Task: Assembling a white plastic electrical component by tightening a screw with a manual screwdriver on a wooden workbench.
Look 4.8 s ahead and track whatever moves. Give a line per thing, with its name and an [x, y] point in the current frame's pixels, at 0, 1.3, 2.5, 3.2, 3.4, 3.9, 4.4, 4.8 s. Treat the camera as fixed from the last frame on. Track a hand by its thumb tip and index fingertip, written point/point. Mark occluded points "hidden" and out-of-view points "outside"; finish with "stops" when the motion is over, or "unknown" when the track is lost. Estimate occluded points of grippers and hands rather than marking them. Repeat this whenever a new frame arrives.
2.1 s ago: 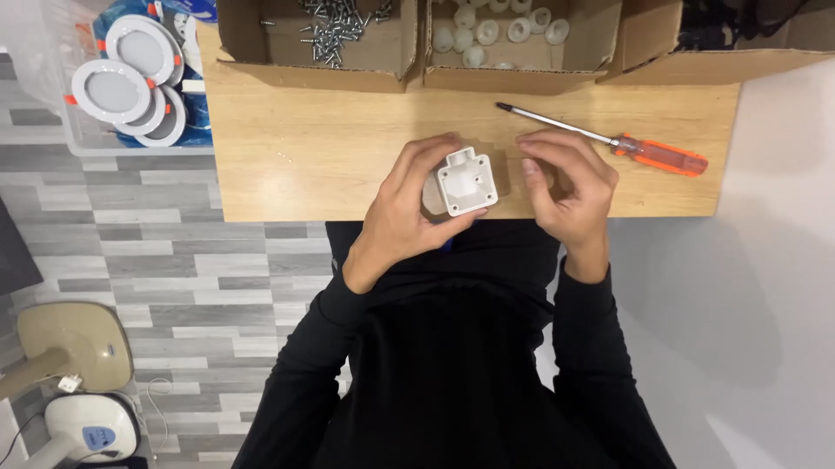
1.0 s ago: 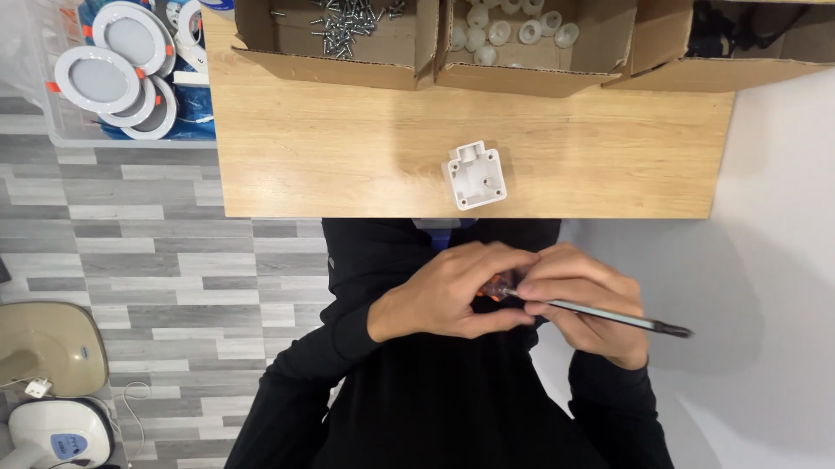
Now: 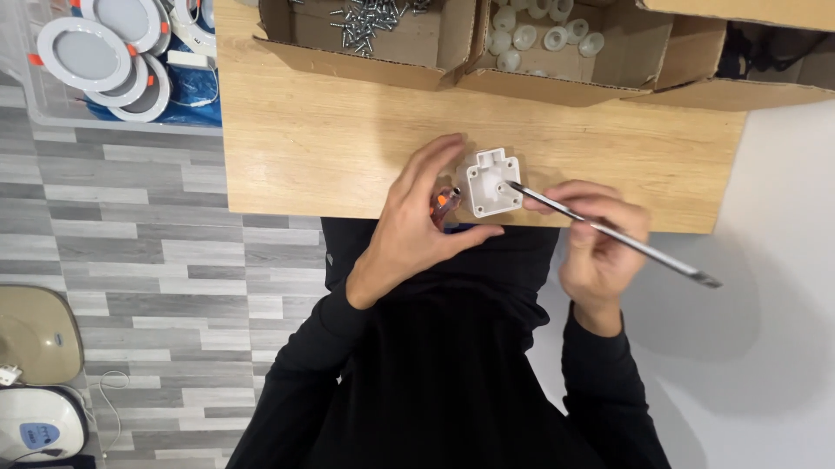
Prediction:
metal screwdriver shaft: [611, 233] [544, 230] [543, 234] stops
left hand: [502, 234]/[465, 144] [497, 209]/[479, 158] stops
right hand: [580, 224]/[578, 204] [510, 213]/[506, 207] stops

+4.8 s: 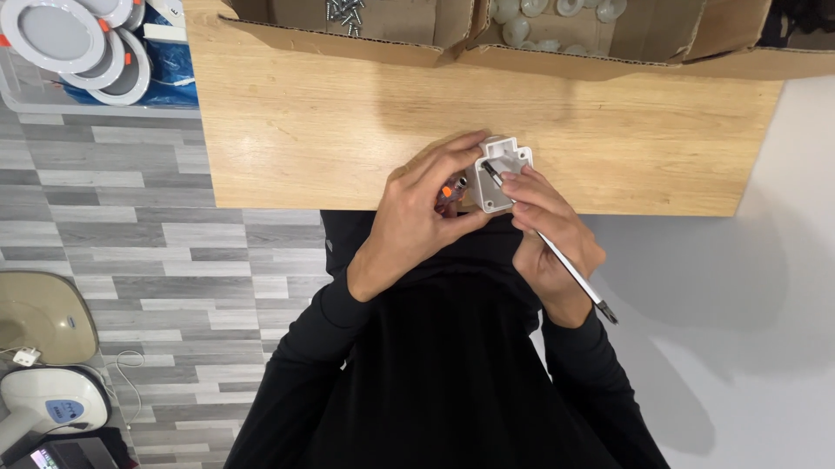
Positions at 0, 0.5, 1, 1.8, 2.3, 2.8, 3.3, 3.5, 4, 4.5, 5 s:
white plastic electrical housing: [502, 176] [503, 176] [503, 177] [503, 177] [504, 180] [501, 186] [495, 194] stops
metal screwdriver shaft: [548, 242] [548, 244] [550, 244] [554, 246] [592, 250] [577, 247] [549, 252] stops
left hand: [503, 200]/[488, 149] [505, 204]/[490, 153] [506, 201]/[490, 153] [502, 201]/[488, 152] [504, 205]/[486, 157] [512, 223]/[459, 166] [511, 222]/[489, 148] stops
right hand: [511, 215]/[512, 205] [510, 213]/[511, 206] [515, 215]/[513, 205] [515, 215]/[515, 207] [560, 223]/[560, 212] [550, 227]/[549, 215] [518, 231]/[517, 218] [516, 227]/[515, 214] [514, 223]/[514, 210] stops

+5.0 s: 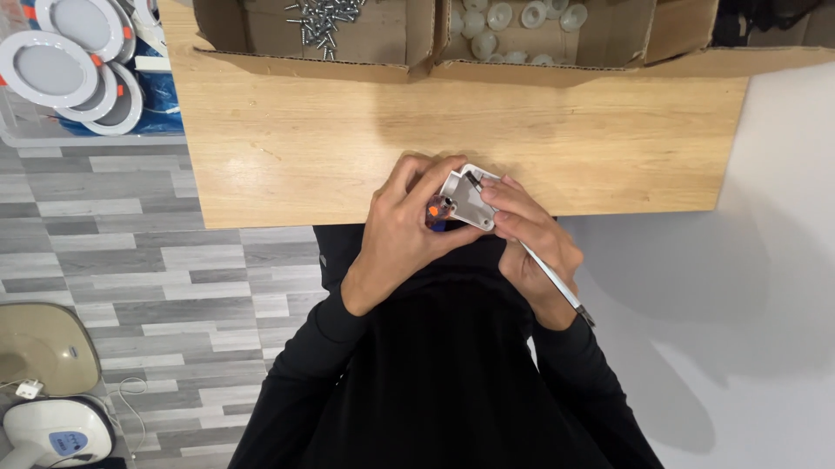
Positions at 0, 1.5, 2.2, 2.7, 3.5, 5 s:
metal screwdriver shaft: [528, 249] [543, 244] [605, 256] [602, 250] [536, 258] [536, 251]
right hand: [494, 223]/[490, 216] [506, 220]/[501, 217] [573, 246]/[564, 228] [559, 227]/[565, 221] [499, 223]/[500, 218] [494, 212]/[495, 211]

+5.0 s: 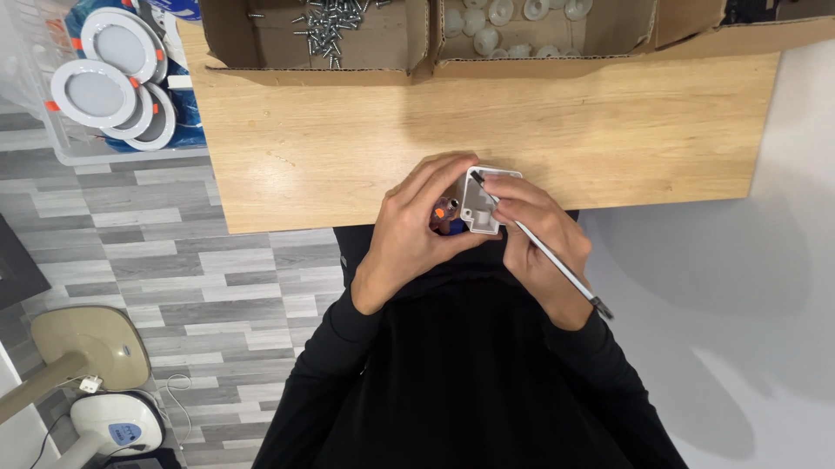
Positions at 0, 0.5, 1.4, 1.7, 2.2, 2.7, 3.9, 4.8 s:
metal screwdriver shaft: [539, 244] [546, 244] [544, 247] [560, 248] [594, 262] [579, 262] [556, 240] [564, 242]
left hand: [498, 229]/[479, 159] [496, 227]/[478, 158] [499, 229]/[478, 161] [498, 229]/[478, 161] [501, 229]/[475, 162] [505, 227]/[465, 170] [491, 236]/[484, 166] [498, 233]/[487, 166]
right hand: [495, 206]/[496, 205] [501, 202]/[502, 201] [496, 199]/[500, 201] [497, 210]/[506, 214] [543, 218]/[550, 218] [529, 221]/[537, 219] [509, 202]/[508, 200] [514, 204]/[513, 204]

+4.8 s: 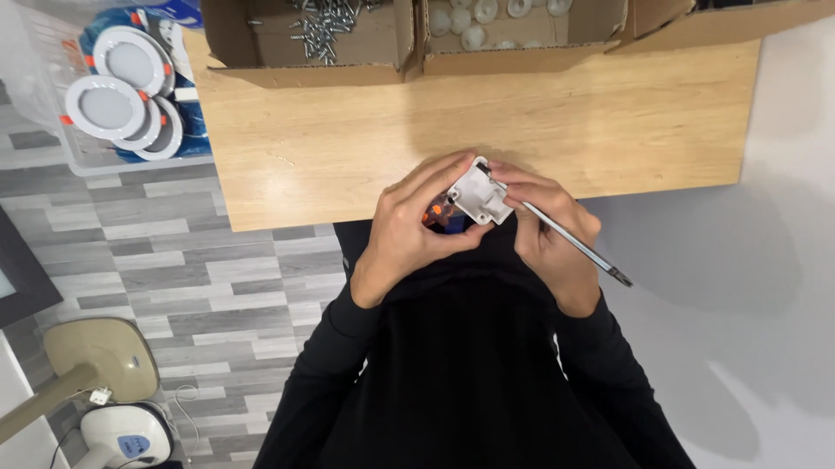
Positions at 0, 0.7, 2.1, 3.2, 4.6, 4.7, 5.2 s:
white plastic electrical housing: [481, 193] [488, 201] [471, 207] [477, 196] [476, 182] stops
orange screwdriver handle: [440, 208] [446, 216] [445, 266] [431, 222] [439, 201] stops
metal screwdriver shaft: [552, 224] [558, 235] [594, 263] [534, 205] [542, 272] stops
left hand: [491, 220]/[476, 154] [497, 228]/[485, 166] [432, 201]/[485, 214] [483, 232]/[459, 157] [485, 201]/[458, 158] stops
right hand: [503, 189]/[503, 190] [514, 198]/[506, 202] [571, 259]/[553, 217] [482, 229]/[503, 175] [508, 218]/[513, 225] [508, 218]/[512, 224] [510, 212]/[513, 218]

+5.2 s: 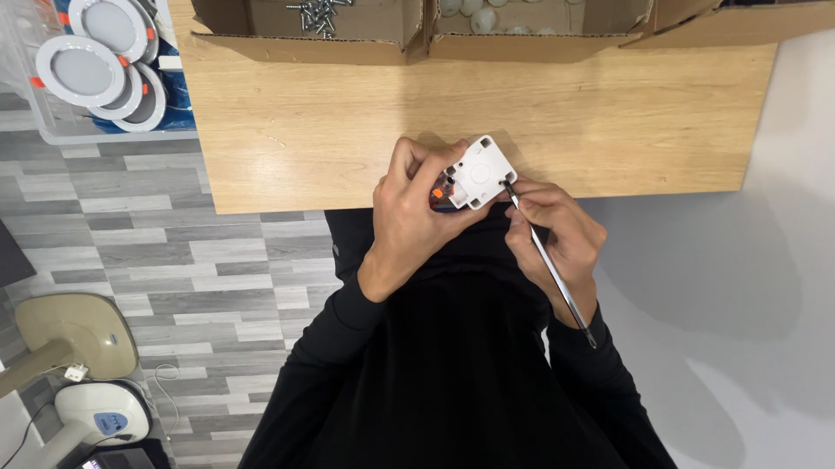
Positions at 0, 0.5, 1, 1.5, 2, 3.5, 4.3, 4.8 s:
white plastic electrical housing: [481, 172] [482, 171] [482, 172] [481, 172] [480, 172] [478, 170] outside hidden
orange screwdriver handle: [441, 191] [442, 190] [442, 191] [441, 190] [440, 190] [436, 184] outside outside
metal screwdriver shaft: [549, 264] [556, 262] [559, 259] [562, 256] [559, 256] [579, 247] [631, 157] [637, 162]
left hand: [490, 192]/[464, 143] [491, 190]/[465, 142] [491, 192]/[465, 144] [492, 192]/[465, 144] [493, 192]/[464, 144] [493, 194]/[464, 139] [745, 44]/outside unknown
right hand: [516, 206]/[518, 212] [517, 204]/[518, 211] [516, 200]/[519, 209] [512, 200]/[515, 207] [512, 203]/[515, 208] [535, 194]/[542, 190] [613, 115]/[617, 103] [626, 118]/[626, 107]

